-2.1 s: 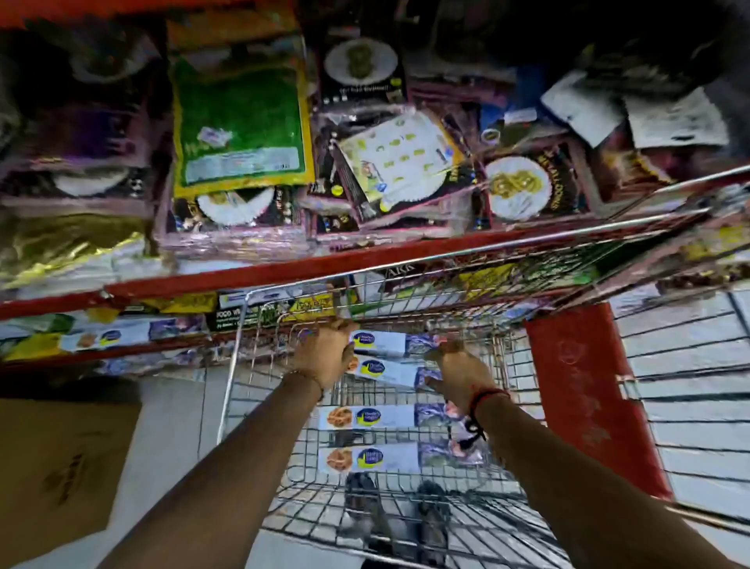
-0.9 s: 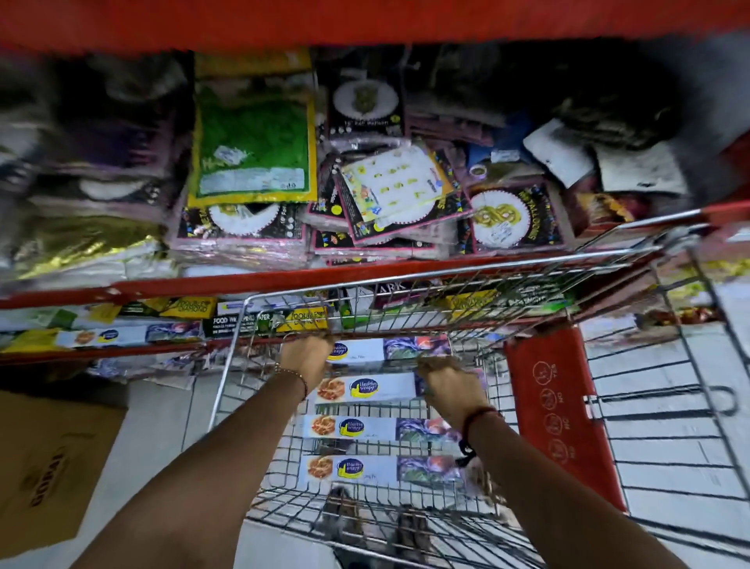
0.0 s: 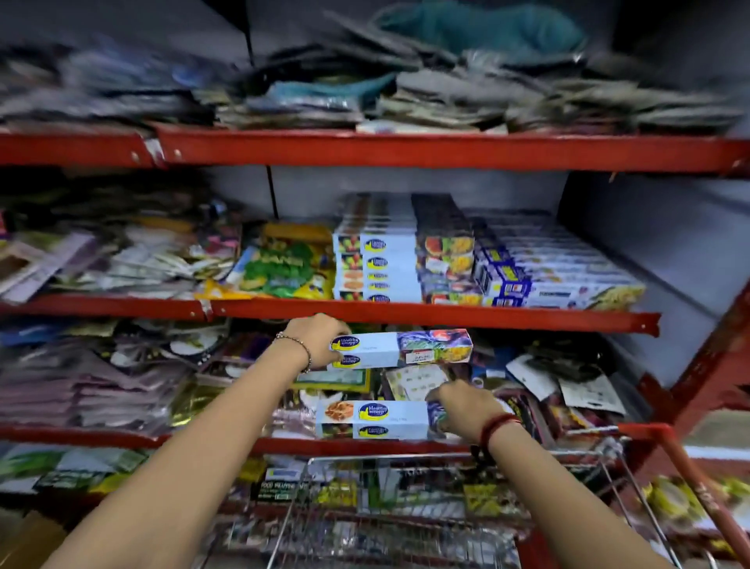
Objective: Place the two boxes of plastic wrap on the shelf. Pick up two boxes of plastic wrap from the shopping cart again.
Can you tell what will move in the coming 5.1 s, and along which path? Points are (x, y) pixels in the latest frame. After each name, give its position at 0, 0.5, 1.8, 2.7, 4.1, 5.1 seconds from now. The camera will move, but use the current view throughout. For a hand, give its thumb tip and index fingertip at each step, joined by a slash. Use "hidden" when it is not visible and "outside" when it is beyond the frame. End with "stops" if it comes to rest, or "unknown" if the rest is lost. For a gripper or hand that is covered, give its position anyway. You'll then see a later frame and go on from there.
white plastic wrap box: (393, 348) (397, 280) (404, 275) stops
white plastic wrap box: (401, 419) (390, 384) (402, 326) (397, 252) hidden hidden
left hand: (345, 346)/(352, 323) (355, 272)/(367, 258) (379, 326)/(382, 298) (372, 252)/(373, 237) outside/(362, 561) outside/(354, 567)
right hand: (442, 419)/(429, 395) (429, 378)/(419, 356) (428, 323)/(420, 302) (430, 248)/(422, 243) outside outside

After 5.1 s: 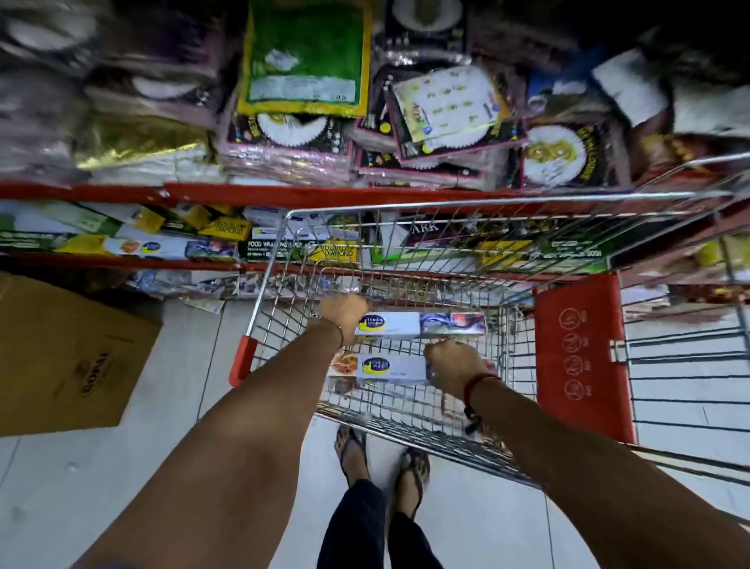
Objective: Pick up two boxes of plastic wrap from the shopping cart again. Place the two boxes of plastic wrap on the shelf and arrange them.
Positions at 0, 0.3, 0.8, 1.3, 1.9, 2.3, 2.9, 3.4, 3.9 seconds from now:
white plastic wrap box: (407, 324) (417, 270) outside outside outside outside outside stops
white plastic wrap box: (407, 367) (412, 321) (450, 144) outside outside outside outside outside outside
left hand: (353, 338)/(355, 319) (348, 287)/(349, 256) outside outside outside outside outside outside outside
right hand: (439, 366)/(435, 361) (448, 327)/(453, 309) (547, 168)/(533, 126) outside outside outside outside outside outside

